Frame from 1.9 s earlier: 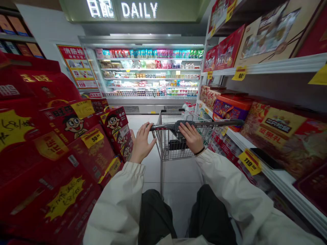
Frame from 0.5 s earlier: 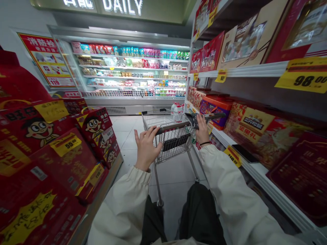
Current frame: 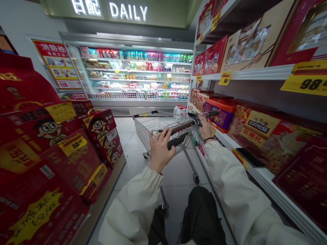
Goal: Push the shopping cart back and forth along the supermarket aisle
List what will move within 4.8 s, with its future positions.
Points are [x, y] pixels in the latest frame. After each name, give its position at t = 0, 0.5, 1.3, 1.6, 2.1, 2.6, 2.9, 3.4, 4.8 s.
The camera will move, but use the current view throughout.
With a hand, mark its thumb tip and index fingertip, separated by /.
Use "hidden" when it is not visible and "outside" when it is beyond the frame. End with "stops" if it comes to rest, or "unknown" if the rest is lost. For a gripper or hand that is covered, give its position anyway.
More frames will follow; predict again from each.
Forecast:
metal wire shopping cart: [165, 133] [154, 136] [153, 135] [152, 135] [152, 136] [154, 137] [153, 137] [153, 138] [154, 140]
dark gray cloth: [196, 119] [185, 125] [202, 124] [192, 127] [199, 127] [208, 129] [200, 130] [200, 132] [206, 134]
left hand: [172, 145]/[172, 130] [181, 146]/[180, 127] [171, 142]/[170, 128] [173, 141]/[173, 128] [177, 143]/[178, 130] [180, 146]/[182, 131] [182, 148]/[183, 132] [179, 150]/[178, 135] [180, 153]/[179, 138]
right hand: [199, 126]/[197, 114] [190, 131]/[185, 119] [198, 133]/[192, 119] [192, 134]/[184, 126] [202, 136]/[195, 127] [210, 140]/[205, 128] [202, 141]/[196, 130] [200, 143]/[196, 132] [207, 145]/[203, 134]

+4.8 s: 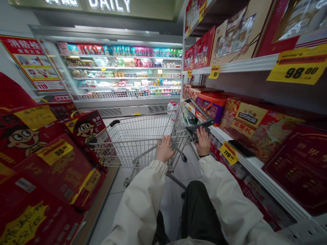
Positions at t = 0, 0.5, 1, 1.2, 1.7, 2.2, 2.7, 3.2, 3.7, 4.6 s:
metal wire shopping cart: [145, 140] [145, 139] [145, 139] [145, 138] [147, 140] [147, 143] [149, 144] stops
dark gray cloth: [197, 129] [188, 131] [191, 136] [187, 136] [185, 148] [186, 148] [186, 147] [187, 144] [190, 144] [182, 150]
left hand: [173, 151]/[171, 135] [170, 151]/[171, 136] [164, 150]/[165, 136] [163, 150]/[164, 137] [166, 153]/[167, 138] [168, 157]/[169, 141] stops
right hand: [199, 141]/[194, 130] [192, 141]/[184, 132] [193, 146]/[186, 135] [190, 144]/[182, 136] [193, 156]/[184, 146] [192, 157]/[184, 147] [191, 154]/[182, 146] [191, 152]/[182, 145] [195, 152]/[186, 146] [187, 157]/[178, 150]

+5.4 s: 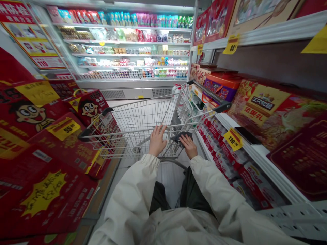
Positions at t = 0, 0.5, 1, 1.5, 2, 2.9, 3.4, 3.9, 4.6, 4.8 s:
dark gray cloth: [182, 137] [184, 138] [186, 134] [181, 143] [184, 138] [180, 142] [174, 142] [182, 134] stops
left hand: [164, 141]/[166, 126] [166, 141]/[168, 126] [168, 141]/[169, 127] [167, 142]/[169, 126] [167, 141]/[169, 126] [157, 140]/[157, 126] [157, 140]/[156, 127] [161, 142]/[160, 126] [165, 143]/[165, 127] [164, 143]/[166, 127]
right hand: [188, 144]/[179, 138] [193, 146]/[184, 137] [190, 143]/[183, 135] [186, 150]/[178, 144] [189, 145]/[181, 137] [186, 148]/[177, 142] [178, 148]/[171, 143] [187, 140]/[180, 131] [188, 140]/[180, 132] [187, 141]/[179, 134]

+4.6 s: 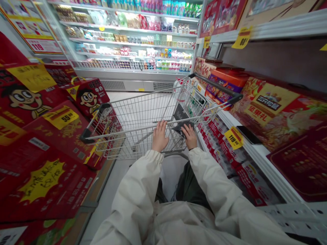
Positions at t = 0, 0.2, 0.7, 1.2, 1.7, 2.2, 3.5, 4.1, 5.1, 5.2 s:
dark gray cloth: [183, 127] [183, 128] [182, 128] [180, 132] [177, 136] [174, 135] [170, 133] [166, 134] [161, 134] [160, 136]
left hand: [166, 138]/[167, 122] [165, 138]/[167, 122] [161, 137]/[160, 123] [159, 137]/[162, 122] [160, 138]/[163, 122] [163, 139]/[163, 123] [155, 141]/[153, 125] [145, 142]/[144, 127] [145, 145]/[143, 129] [144, 145]/[143, 129]
right hand: [188, 136]/[181, 128] [188, 137]/[180, 130] [187, 137]/[180, 129] [186, 140]/[179, 132] [183, 143]/[176, 135] [181, 142]/[174, 134] [176, 139]/[168, 132] [172, 139]/[164, 133] [168, 142]/[159, 134] [167, 142]/[158, 135]

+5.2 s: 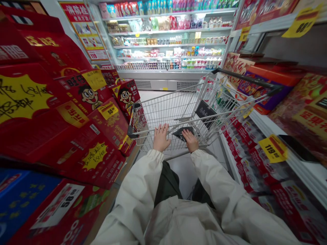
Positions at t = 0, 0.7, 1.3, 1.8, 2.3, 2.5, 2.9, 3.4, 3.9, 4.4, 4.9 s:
dark gray cloth: [183, 133] [179, 137] [176, 135] [175, 137] [174, 138] [172, 137] [170, 138] [169, 140] [169, 141] [167, 142] [164, 143]
left hand: [168, 139]/[168, 125] [162, 139]/[161, 125] [160, 141]/[160, 127] [163, 141]/[163, 127] [157, 144]/[157, 130] [155, 145]/[155, 131] [157, 146]/[157, 131] [161, 147]/[161, 131] [160, 147]/[163, 133] [157, 148]/[160, 133] [151, 150]/[156, 132]
right hand: [189, 140]/[181, 131] [186, 143]/[177, 136] [183, 141]/[175, 135] [182, 141]/[173, 136] [181, 143]/[172, 137] [179, 142]/[170, 137] [177, 145]/[169, 138] [177, 146]/[168, 140] [176, 147]/[167, 142] [174, 147]/[164, 143] [173, 148]/[163, 144]

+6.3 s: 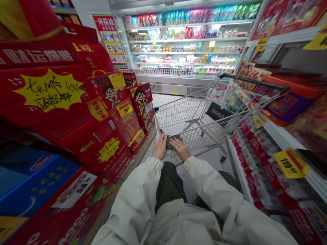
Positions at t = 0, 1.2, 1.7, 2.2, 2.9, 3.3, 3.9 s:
dark gray cloth: [173, 140] [179, 138] [181, 137] [186, 135] [190, 134] [190, 135] [186, 132]
left hand: [161, 151]/[167, 135] [171, 148]/[173, 134] [171, 149]/[173, 134] [175, 146]/[175, 133] [180, 143]/[183, 129] [174, 142]/[177, 130] [178, 139]/[180, 127]
right hand: [177, 147]/[169, 143] [182, 144]/[175, 139] [186, 142]/[179, 137] [191, 141]/[184, 135] [195, 140]/[187, 134] [196, 141]/[188, 135] [190, 138]/[183, 133]

